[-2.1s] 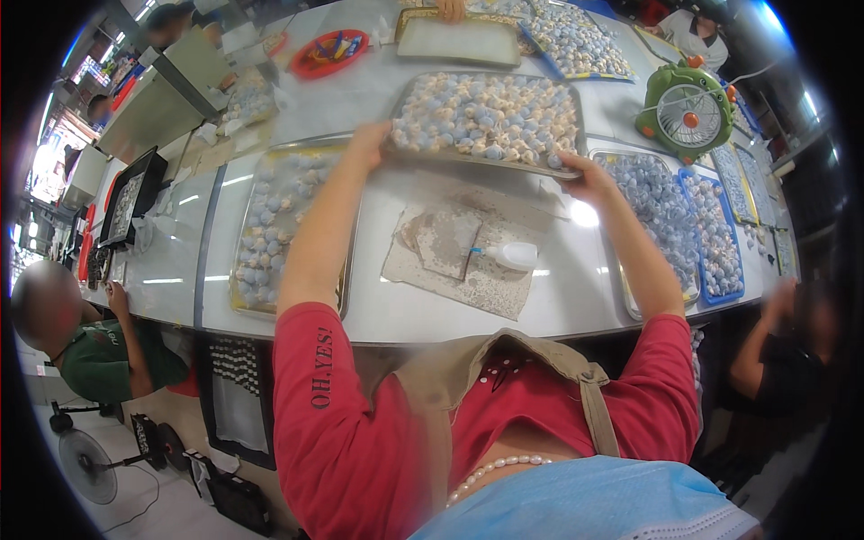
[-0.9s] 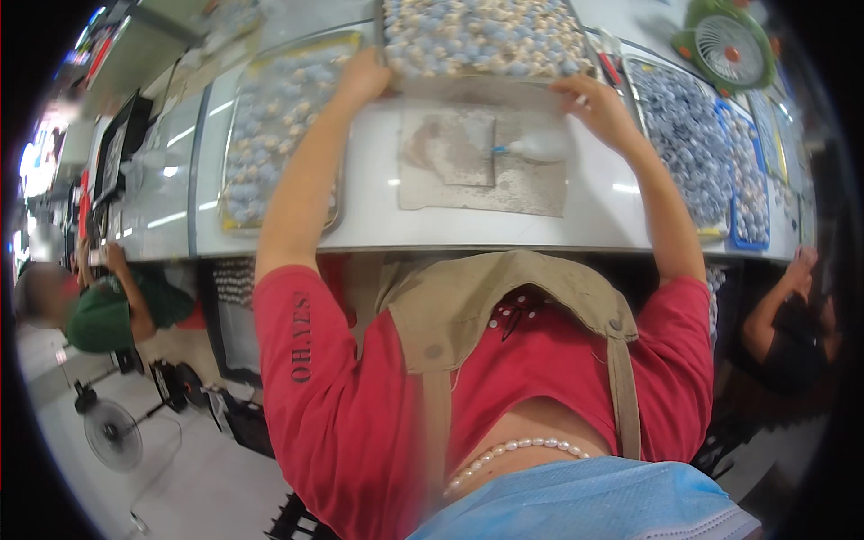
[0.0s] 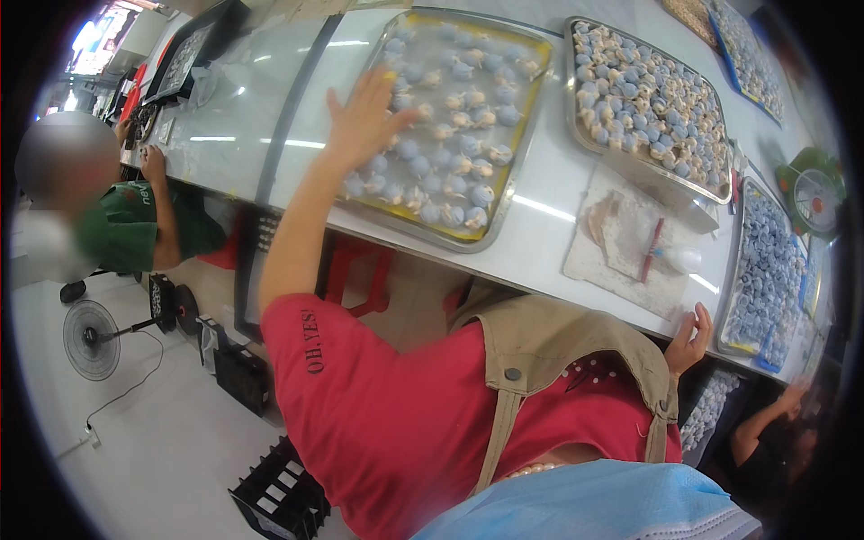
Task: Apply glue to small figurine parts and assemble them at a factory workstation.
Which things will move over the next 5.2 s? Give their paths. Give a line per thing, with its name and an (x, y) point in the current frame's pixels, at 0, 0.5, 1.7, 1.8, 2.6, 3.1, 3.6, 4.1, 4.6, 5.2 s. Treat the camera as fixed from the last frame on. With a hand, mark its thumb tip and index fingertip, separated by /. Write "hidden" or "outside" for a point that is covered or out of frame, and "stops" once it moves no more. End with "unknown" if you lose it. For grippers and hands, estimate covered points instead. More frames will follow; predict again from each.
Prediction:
left hand: (412, 113)/(383, 77) (400, 38)/(397, 17) (473, 132)/(467, 92) (483, 134)/(472, 94) (599, 284)/(614, 252) (499, 235)/(492, 202) (508, 180)/(512, 150) (531, 214)/(546, 199) (610, 255)/(616, 246) (601, 120)/(613, 105)
right hand: (693, 316)/(700, 306) (690, 307)/(696, 299) (692, 323)/(696, 314) (692, 326)/(696, 317) (694, 324)/(699, 314) (695, 319)/(698, 310) (698, 331)/(701, 322) (697, 325)/(700, 315) (699, 298)/(707, 284) (690, 307)/(700, 291)

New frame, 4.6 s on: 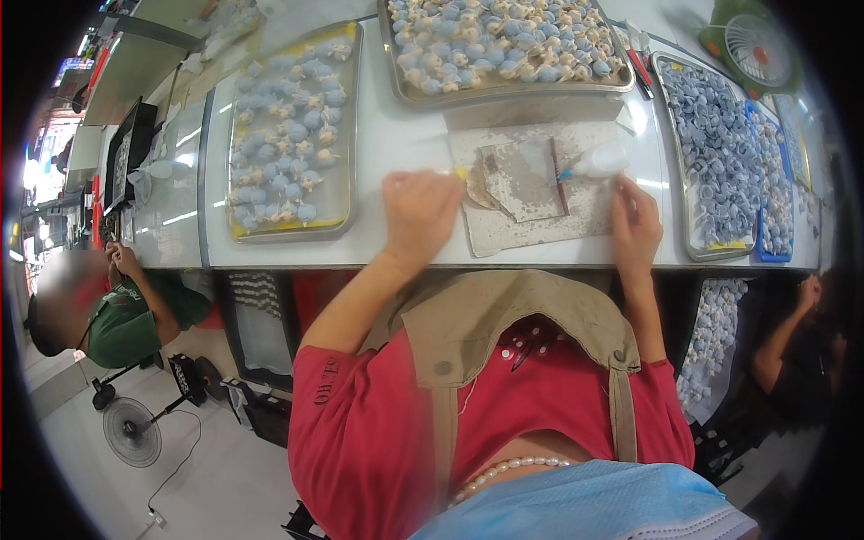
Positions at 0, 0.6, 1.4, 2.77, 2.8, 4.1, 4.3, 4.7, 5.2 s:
white glue bottle with blue nozzle: (599, 165) (599, 165) (599, 165) (599, 180) (601, 182) (608, 252) (602, 250) stops
small blue and cream figurine: hidden hidden hidden (452, 81) (466, 98) (524, 226) stops
left hand: (454, 194)/(455, 182) (406, 65)/(413, 45) (408, 54)/(414, 38) (444, 92)/(447, 68) (457, 113)/(461, 85) (527, 241)/(526, 211) (525, 239)/(525, 210) stops
right hand: (620, 200)/(624, 179) (611, 215)/(616, 191) (652, 128)/(648, 115) (603, 200)/(613, 176) (604, 202)/(614, 179) (591, 251)/(615, 238) (582, 246)/(608, 235) stops

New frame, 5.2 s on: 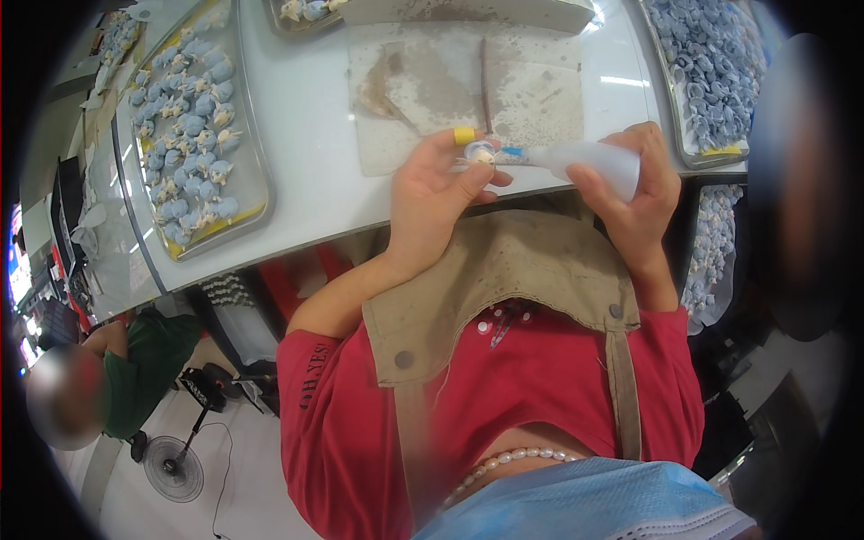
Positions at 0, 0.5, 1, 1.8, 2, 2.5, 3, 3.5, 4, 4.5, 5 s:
white glue bottle with blue nozzle: (591, 166) (562, 101) (554, 74) (554, 74) (554, 74) (554, 74) (554, 74) (554, 74) (554, 74) (554, 74) (553, 86)
small blue and cream figurine: (481, 154) (503, 165) (551, 165) (508, 143) (491, 155) (503, 155) (552, 188) (568, 201) (183, 46) hidden hidden
small blue figurine hair piece: hidden hidden hidden (534, 155) (502, 160) (510, 157) (553, 191) (569, 204) (184, 47) hidden hidden
left hand: (487, 166)/(476, 130) (495, 166)/(498, 144) (553, 171)/(549, 143) (518, 172)/(511, 117) (501, 174)/(498, 126) (505, 169)/(506, 133) (552, 206)/(558, 160) (554, 215)/(567, 183) (196, 36)/(186, 30) outside (468, 147)/(504, 143)
right hand: (573, 167)/(607, 151) (578, 97)/(587, 85) (694, 79)/(704, 82) (550, 172)/(553, 143) (517, 174)/(518, 153) (534, 170)/(538, 157) (552, 218)/(540, 150) (564, 236)/(552, 175) (573, 151)/(566, 105) (627, 118)/(617, 96) (570, 102)/(580, 69)

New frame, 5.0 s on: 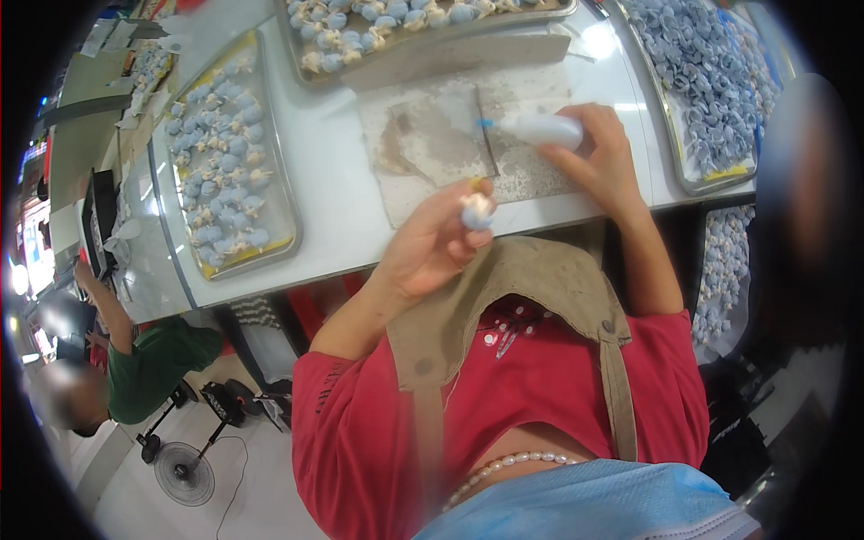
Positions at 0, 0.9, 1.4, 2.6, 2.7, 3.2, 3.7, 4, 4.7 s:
white glue bottle with blue nozzle: (543, 130) (593, 214) (567, 215) (550, 144) stops
small blue and cream figurine: (477, 211) (478, 199) (474, 201) (473, 189) (483, 191) (527, 195) (503, 176) (482, 182) (503, 191)
small blue figurine hair piece: hidden hidden hidden hidden hidden (708, 84) (533, 188) (492, 191) (505, 193)
left hand: (453, 195)/(486, 190) (484, 211)/(476, 174) (479, 217)/(477, 184) (478, 211)/(468, 170) (484, 211)/(474, 171) (529, 212)/(521, 173) (516, 210)/(499, 152) (490, 206)/(483, 162) (506, 204)/(506, 169)
right hand: (556, 145)/(565, 112) (576, 221)/(601, 199) (541, 223)/(571, 198) (624, 111)/(635, 99) (671, 85)/(682, 73) (708, 92)/(708, 72) (557, 184)/(529, 185) (512, 191)/(497, 203) (527, 206)/(529, 190)

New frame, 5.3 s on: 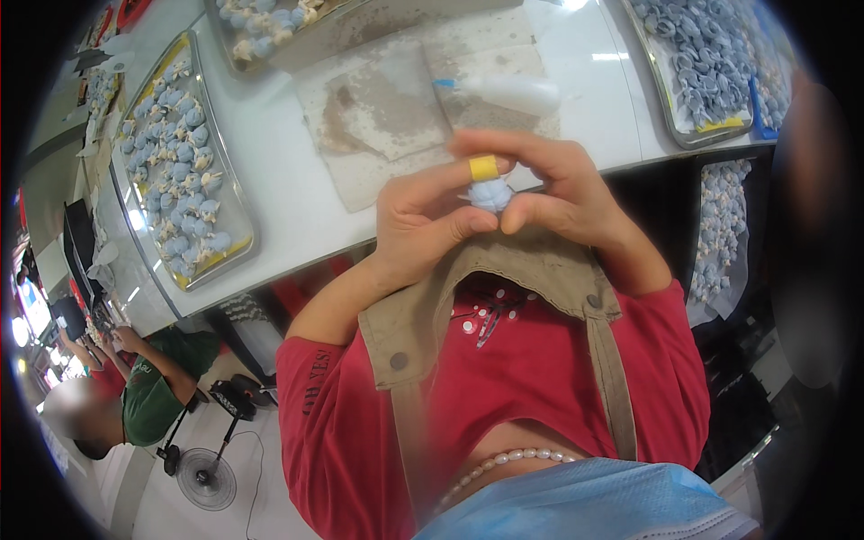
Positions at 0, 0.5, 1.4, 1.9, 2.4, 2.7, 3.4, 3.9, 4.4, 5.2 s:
white glue bottle with blue nozzle: (514, 92) (514, 92) (510, 89) (582, 151) (543, 188) (551, 181) (520, 91) (514, 96) stops
small blue and cream figurine: (489, 193) (511, 209) hidden hidden hidden hidden hidden hidden hidden hidden
small blue figurine hair piece: (490, 197) (508, 214) hidden hidden hidden hidden hidden hidden hidden hidden
small blue and cream figurine: hidden hidden (220, 13) (457, 164) (434, 173) (428, 174) (432, 171) (472, 161) (463, 176) (447, 175)
small blue figurine hair piece: hidden hidden hidden hidden hidden hidden hidden (671, 7) (589, 131) (603, 80)
left hand: (485, 208)/(495, 168) (493, 226)/(510, 192) (230, 19)/(222, 6) (459, 178)/(460, 138) (442, 195)/(429, 155) (436, 194)/(426, 153) (405, 176)/(432, 149) (464, 170)/(468, 137) (458, 185)/(466, 155) (442, 183)/(444, 156)
right hand: (498, 225)/(475, 126) (500, 243)/(477, 182) (518, 103)/(524, 74) (570, 166)/(591, 129) (512, 198)/(547, 167) (527, 187)/(564, 161) (518, 85)/(531, 77) outside (594, 132)/(592, 102) (604, 87)/(611, 70)

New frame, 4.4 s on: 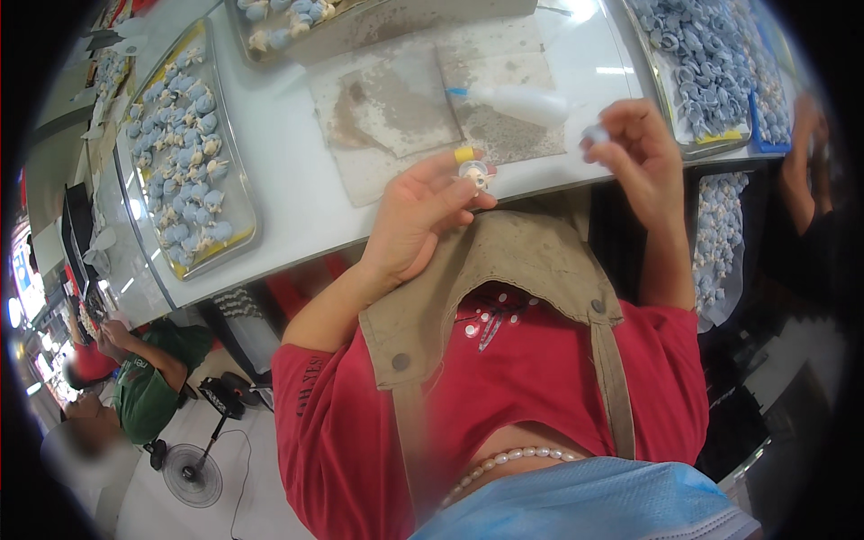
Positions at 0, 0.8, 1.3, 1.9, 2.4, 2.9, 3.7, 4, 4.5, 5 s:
small blue and cream figurine: (474, 175) (458, 174) (447, 171) (461, 173) (449, 178) (455, 172) (497, 201) (511, 217) (170, 108) hidden
small blue figurine hair piece: (595, 138) (609, 91) (605, 91) (533, 172) (453, 181) (457, 174) (497, 204) (511, 220) (171, 110) hidden
left hand: (469, 183)/(476, 156) (453, 181)/(455, 155) (449, 185)/(445, 150) (458, 186)/(456, 149) (454, 198)/(452, 154) (460, 190)/(459, 152) (497, 219)/(505, 179) (502, 225)/(509, 192) (183, 101)/(169, 103) (235, 14)/(237, 2)
right hand: (600, 139)/(599, 111) (610, 97)/(617, 82) (608, 96)/(614, 80) (548, 177)/(537, 151) (473, 193)/(473, 178) (483, 183)/(480, 171) (503, 222)/(489, 173) (518, 236)/(497, 185) (545, 122)/(549, 91) (561, 101)/(575, 68)

